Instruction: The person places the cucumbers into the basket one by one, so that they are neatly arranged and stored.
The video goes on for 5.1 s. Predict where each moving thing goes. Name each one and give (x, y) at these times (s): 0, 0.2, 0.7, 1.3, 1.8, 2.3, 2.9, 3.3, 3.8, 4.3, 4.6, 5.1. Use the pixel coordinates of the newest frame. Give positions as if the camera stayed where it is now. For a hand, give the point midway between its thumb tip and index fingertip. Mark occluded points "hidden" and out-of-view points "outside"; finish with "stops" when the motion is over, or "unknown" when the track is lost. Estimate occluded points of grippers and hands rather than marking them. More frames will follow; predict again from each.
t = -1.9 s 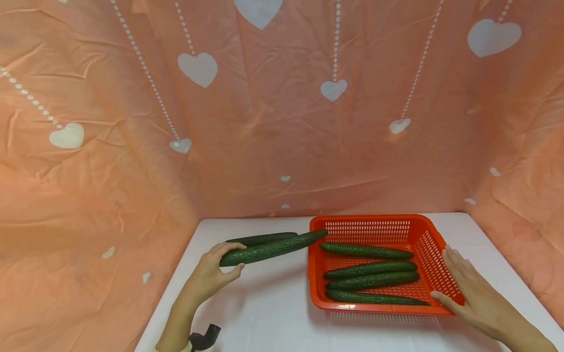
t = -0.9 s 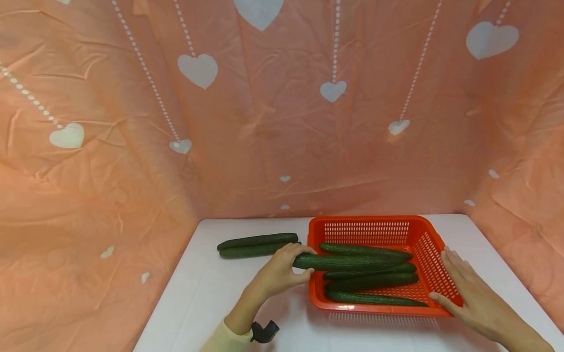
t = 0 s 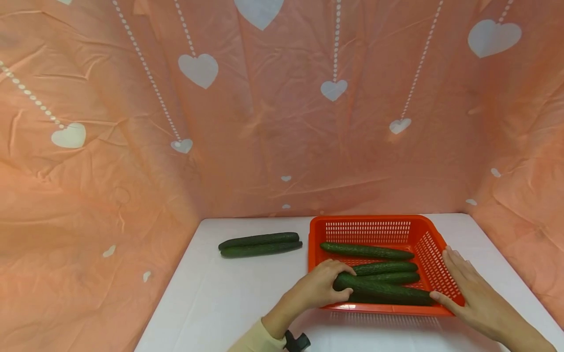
slender dark green cucumber: (261, 249) (261, 249) (261, 249) (261, 249) (261, 249) (261, 250) (263, 255) (262, 253) (260, 250) (264, 240) (278, 237) (314, 246)
left hand: (350, 285) (352, 287) (322, 259) (269, 252) (247, 251) (237, 252) (236, 260) (237, 258) (233, 255) (237, 245) (249, 243) (284, 248)

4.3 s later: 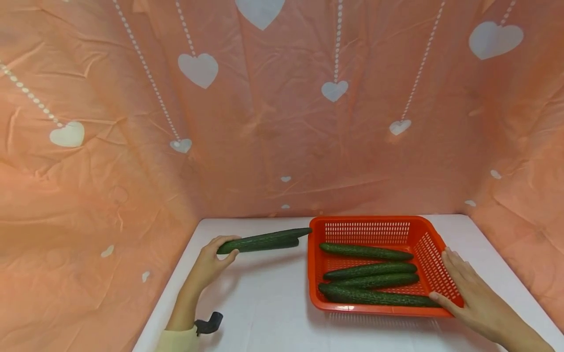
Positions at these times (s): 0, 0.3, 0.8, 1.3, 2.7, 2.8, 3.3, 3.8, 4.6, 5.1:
slender dark green cucumber: (264, 241) (277, 237) (313, 247) (348, 256) (375, 286) stops
left hand: (236, 245) (249, 244) (283, 248) (314, 254) (349, 268) (344, 263) (303, 247) (264, 248) (240, 246) (239, 250)

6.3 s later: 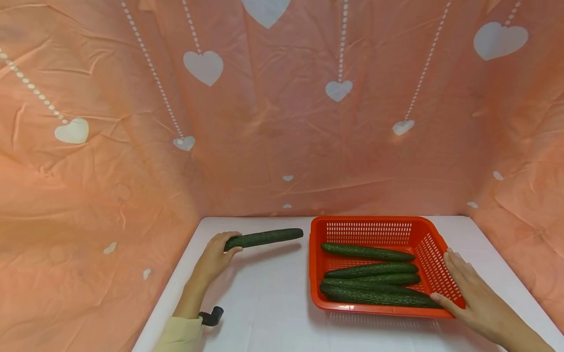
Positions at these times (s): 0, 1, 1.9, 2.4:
shorter dark green cucumber: (264, 238) (312, 230) (366, 252) (378, 256)
left hand: (238, 242) (284, 234) (339, 251) (351, 257)

